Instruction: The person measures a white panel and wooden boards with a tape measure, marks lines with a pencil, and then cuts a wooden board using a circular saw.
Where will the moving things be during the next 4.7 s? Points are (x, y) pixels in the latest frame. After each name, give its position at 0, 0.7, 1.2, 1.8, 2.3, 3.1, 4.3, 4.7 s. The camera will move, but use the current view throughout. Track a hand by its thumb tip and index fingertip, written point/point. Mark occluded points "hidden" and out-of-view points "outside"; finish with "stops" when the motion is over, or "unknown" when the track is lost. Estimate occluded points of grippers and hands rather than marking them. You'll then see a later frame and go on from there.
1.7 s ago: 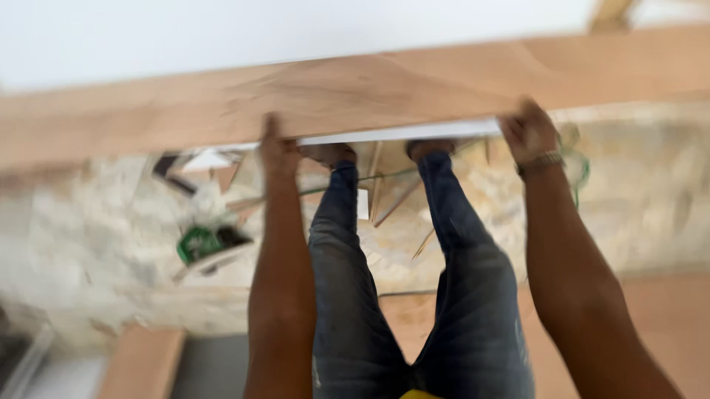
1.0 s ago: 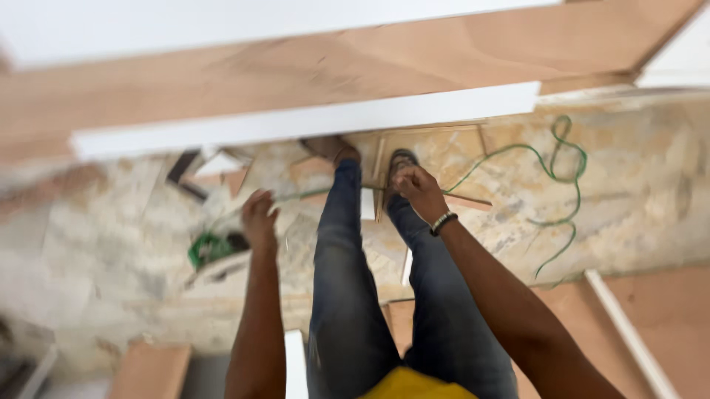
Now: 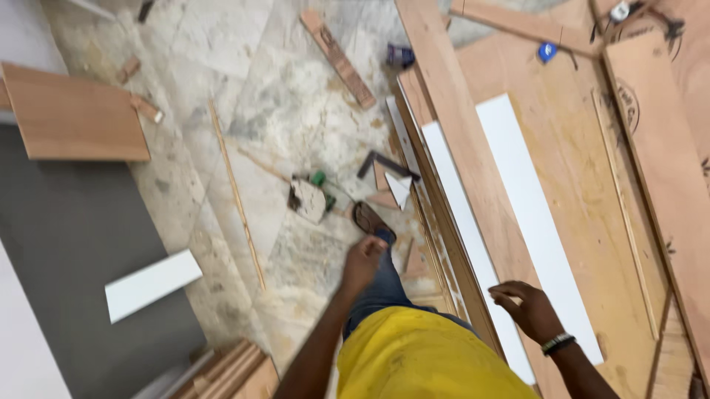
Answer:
green circular saw with wooden base: (311, 196) (311, 196) (311, 196) (311, 196) (316, 183) (307, 142) (316, 151) (318, 151)
left hand: (382, 238)/(384, 243) (276, 123)/(275, 123) (266, 120)/(271, 129) (304, 147)/(320, 163) (316, 174)/(320, 178) (328, 113)/(329, 116) (328, 123)/(325, 120) (328, 121)/(327, 121)
right hand: (495, 292)/(494, 289) (377, 76)/(383, 79) outside (230, 54)/(236, 56) (269, 115)/(273, 116) (267, 165)/(283, 166) (304, 173)/(305, 181) (307, 174)/(306, 181)

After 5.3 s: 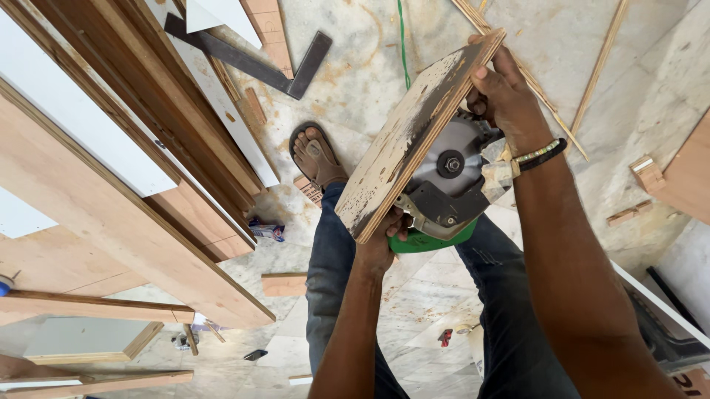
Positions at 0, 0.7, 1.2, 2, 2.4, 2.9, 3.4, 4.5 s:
green circular saw with wooden base: (433, 150) (407, 148) (361, 143) (345, 163) (349, 194) (359, 216) (401, 175) (390, 174)
left hand: (398, 211)/(399, 212) (386, 199)/(392, 201) (355, 201)/(353, 198) (330, 220)/(325, 215) (340, 250)/(333, 240) (357, 248)/(357, 246) (388, 223)/(389, 222) (376, 218)/(381, 216)
right hand: (476, 70)/(473, 42) (529, 99)/(455, 91) (459, 83)/(412, 78) (427, 89)/(395, 86) (430, 122)/(397, 118) (434, 146)/(366, 96) (437, 77)/(433, 61) (440, 64)/(413, 53)

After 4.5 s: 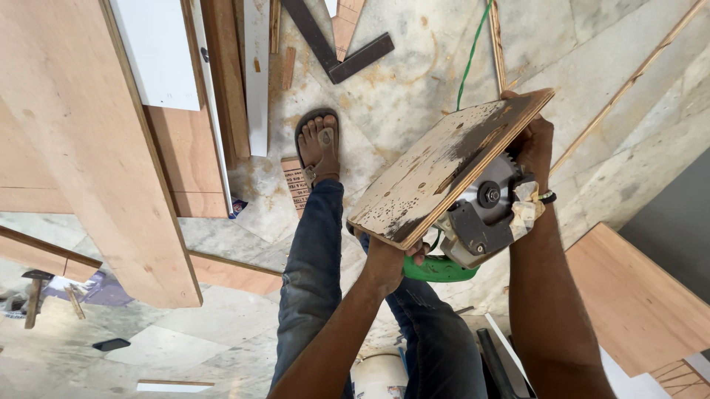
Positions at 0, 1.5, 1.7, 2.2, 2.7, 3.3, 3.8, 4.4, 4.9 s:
long plywood board: (89, 133) (89, 133) (89, 133) (89, 133) (89, 133) outside outside outside outside
green circular saw with wooden base: (464, 188) (421, 164) (396, 156) (421, 233) (450, 182) (413, 117) (390, 103) stops
left hand: (416, 225)/(420, 224) (385, 212)/(384, 205) (369, 210)/(364, 205) (421, 249)/(417, 242) (389, 298)/(384, 256) outside outside outside outside
right hand: (534, 115)/(507, 96) (527, 148)/(485, 128) (498, 143)/(465, 124) (479, 259)/(451, 247) (419, 189)/(411, 187) (396, 146)/(388, 151) (229, 148)/(222, 144) (135, 116)/(154, 106) (161, 131)/(180, 119)

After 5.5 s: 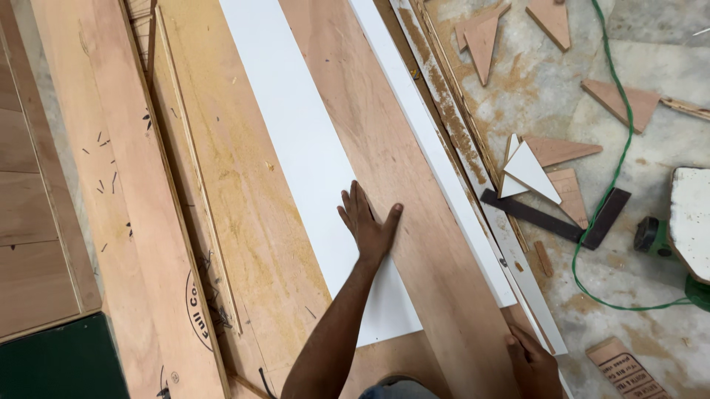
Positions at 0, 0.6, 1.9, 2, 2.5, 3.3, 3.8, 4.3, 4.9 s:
long plywood board: (383, 150) (388, 147) (393, 152) (393, 151) (390, 139) (429, 211) (438, 214) (433, 213) (401, 156)

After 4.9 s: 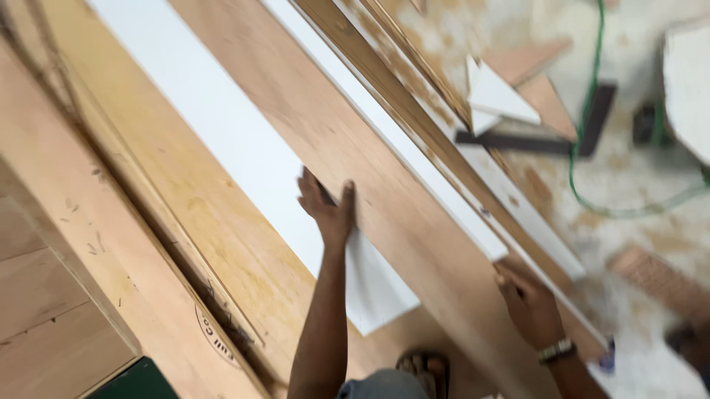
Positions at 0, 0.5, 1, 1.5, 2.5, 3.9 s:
long plywood board: (327, 144) (308, 127) (309, 124) (317, 129) (313, 119) (394, 184)
left hand: (350, 184)/(306, 170) (352, 186)/(309, 171) (349, 185)/(306, 171) (279, 117)/(241, 122) (278, 98)/(226, 107) (339, 168)/(305, 158)

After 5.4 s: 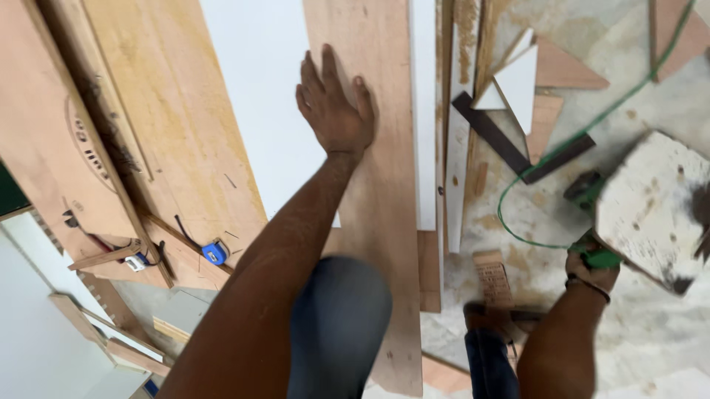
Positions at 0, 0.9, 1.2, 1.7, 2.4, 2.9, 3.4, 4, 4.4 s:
long plywood board: (361, 111) (361, 111) (361, 111) (361, 111) (361, 111) (361, 111) (385, 129) (384, 151) (382, 141)
green circular saw with wooden base: (646, 211) (498, 284) (491, 299) (511, 327) (490, 304) (482, 270) (522, 304) outside outside
left hand: (359, 77)/(323, 46) (358, 80)/(323, 50) (360, 79)/(326, 49) (456, 219)/(443, 177) (372, 74)/(333, 35) (367, 82)/(328, 43) (371, 83)/(336, 42) (362, 84)/(329, 36) (352, 54)/(315, 20)
right hand: (626, 243)/(619, 227) (529, 372)/(498, 334) (508, 388)/(481, 344) outside/(470, 368) (488, 377)/(463, 343) (481, 353)/(455, 312) (516, 379)/(484, 332) outside/(576, 397) outside/(521, 366)

